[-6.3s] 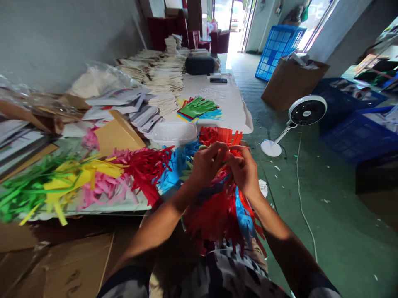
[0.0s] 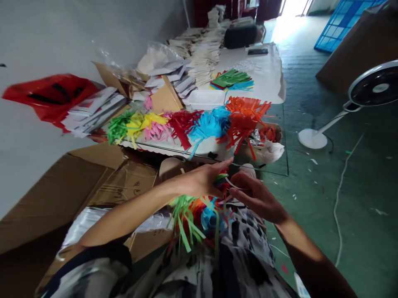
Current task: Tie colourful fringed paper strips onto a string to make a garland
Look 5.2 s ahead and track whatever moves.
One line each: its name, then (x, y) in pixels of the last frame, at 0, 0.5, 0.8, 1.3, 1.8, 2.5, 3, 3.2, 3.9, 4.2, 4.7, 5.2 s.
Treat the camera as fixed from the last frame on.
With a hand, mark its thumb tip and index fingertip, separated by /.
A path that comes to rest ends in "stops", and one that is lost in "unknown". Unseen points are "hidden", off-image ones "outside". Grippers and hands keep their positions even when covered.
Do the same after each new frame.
bundle of multicoloured paper tassels on white string: (202, 209) (205, 218) (208, 213) (206, 194) (204, 179) (196, 171) (194, 168) (203, 165) (197, 160) (182, 146) (166, 124) (185, 133)
left hand: (226, 196)/(235, 157) (226, 216)/(239, 198) (226, 208)/(235, 195) (209, 206)/(227, 193) (217, 171)/(219, 161) (200, 151)/(207, 154) (210, 168)/(210, 165) (204, 160)/(210, 157) (208, 154)/(209, 156) unknown
right hand: (229, 194)/(231, 190) (219, 196)/(224, 189) (220, 188)/(224, 187) (216, 173)/(218, 171) (216, 164)/(218, 150) (210, 172)/(205, 161) (216, 159)/(222, 164) (215, 151)/(220, 161) (213, 163)/(218, 170) (206, 147)/(211, 155) (194, 139)/(200, 144) (192, 141)/(197, 145)

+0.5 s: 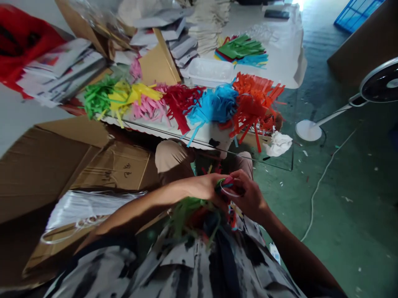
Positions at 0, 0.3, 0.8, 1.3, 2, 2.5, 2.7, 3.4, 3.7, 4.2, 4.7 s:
bundle of multicoloured paper tassels on white string: (205, 211) (208, 207) (210, 191) (208, 173) (197, 161) (196, 158) (206, 155) (200, 150) (183, 132) (164, 100) (188, 116)
left hand: (229, 212)/(242, 192) (229, 204)/(239, 189) (213, 204)/(232, 189) (223, 164)/(225, 152) (203, 138)/(209, 142) (213, 159)/(213, 156) (208, 150)/(216, 148) (213, 144)/(215, 147) unknown
right hand: (221, 190)/(227, 181) (222, 180)/(226, 179) (226, 170)/(227, 166) (223, 156)/(225, 140) (213, 163)/(208, 151) (226, 152)/(231, 158) (222, 141)/(226, 152) (221, 155)/(225, 163) (215, 137)/(218, 145) (200, 125)/(205, 131) (197, 126)/(201, 132)

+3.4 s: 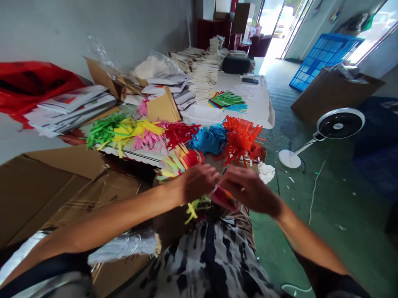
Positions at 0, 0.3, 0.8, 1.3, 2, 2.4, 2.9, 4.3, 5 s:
bundle of multicoloured paper tassels on white string: (199, 180) (188, 166) (179, 143) (190, 150) (187, 171) (194, 175) (192, 173) (240, 163) hidden
right hand: (218, 185)/(221, 192) (213, 169)/(215, 176) (201, 160)/(204, 164) (199, 161)/(201, 165) (208, 145)/(210, 153) (207, 154)/(208, 161) (207, 156)/(205, 159) unknown

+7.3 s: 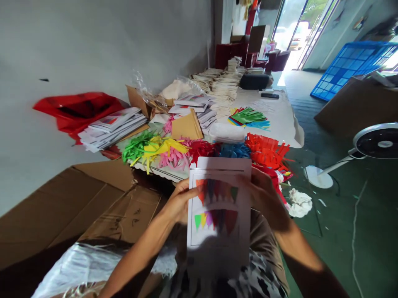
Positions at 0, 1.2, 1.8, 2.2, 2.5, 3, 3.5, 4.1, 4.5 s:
flat white package printed with a tassel garland: (218, 217) (206, 228) (207, 222) (208, 223) (199, 217) (201, 206) (199, 198) stops
left hand: (205, 187)/(205, 183) (203, 193)/(206, 189) (213, 192)/(211, 184) (203, 194)/(209, 187) (197, 184)/(204, 179) (206, 186)/(207, 178) (203, 176)/(207, 176) (200, 177)/(202, 180) (205, 176)/(205, 174)
right hand: (237, 179)/(233, 174) (237, 189)/(231, 189) (232, 190)/(230, 186) (237, 192)/(228, 187) (227, 183)/(219, 178) (223, 180)/(218, 180) (220, 177)/(215, 175) (219, 176)/(213, 176) (212, 176)/(210, 173)

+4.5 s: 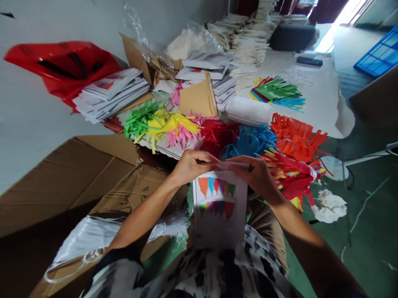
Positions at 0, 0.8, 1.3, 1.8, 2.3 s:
flat white package printed with a tassel garland: (219, 205) (216, 208) (216, 212) (211, 180) (181, 164)
left hand: (221, 167)/(221, 164) (217, 173)/(217, 171) (213, 178)/(217, 176) (165, 173)/(183, 143) (175, 189)/(173, 171)
right hand: (229, 167)/(226, 162) (227, 172)/(224, 164) (234, 175)/(228, 176) (267, 157)/(259, 148) (240, 173)/(244, 157)

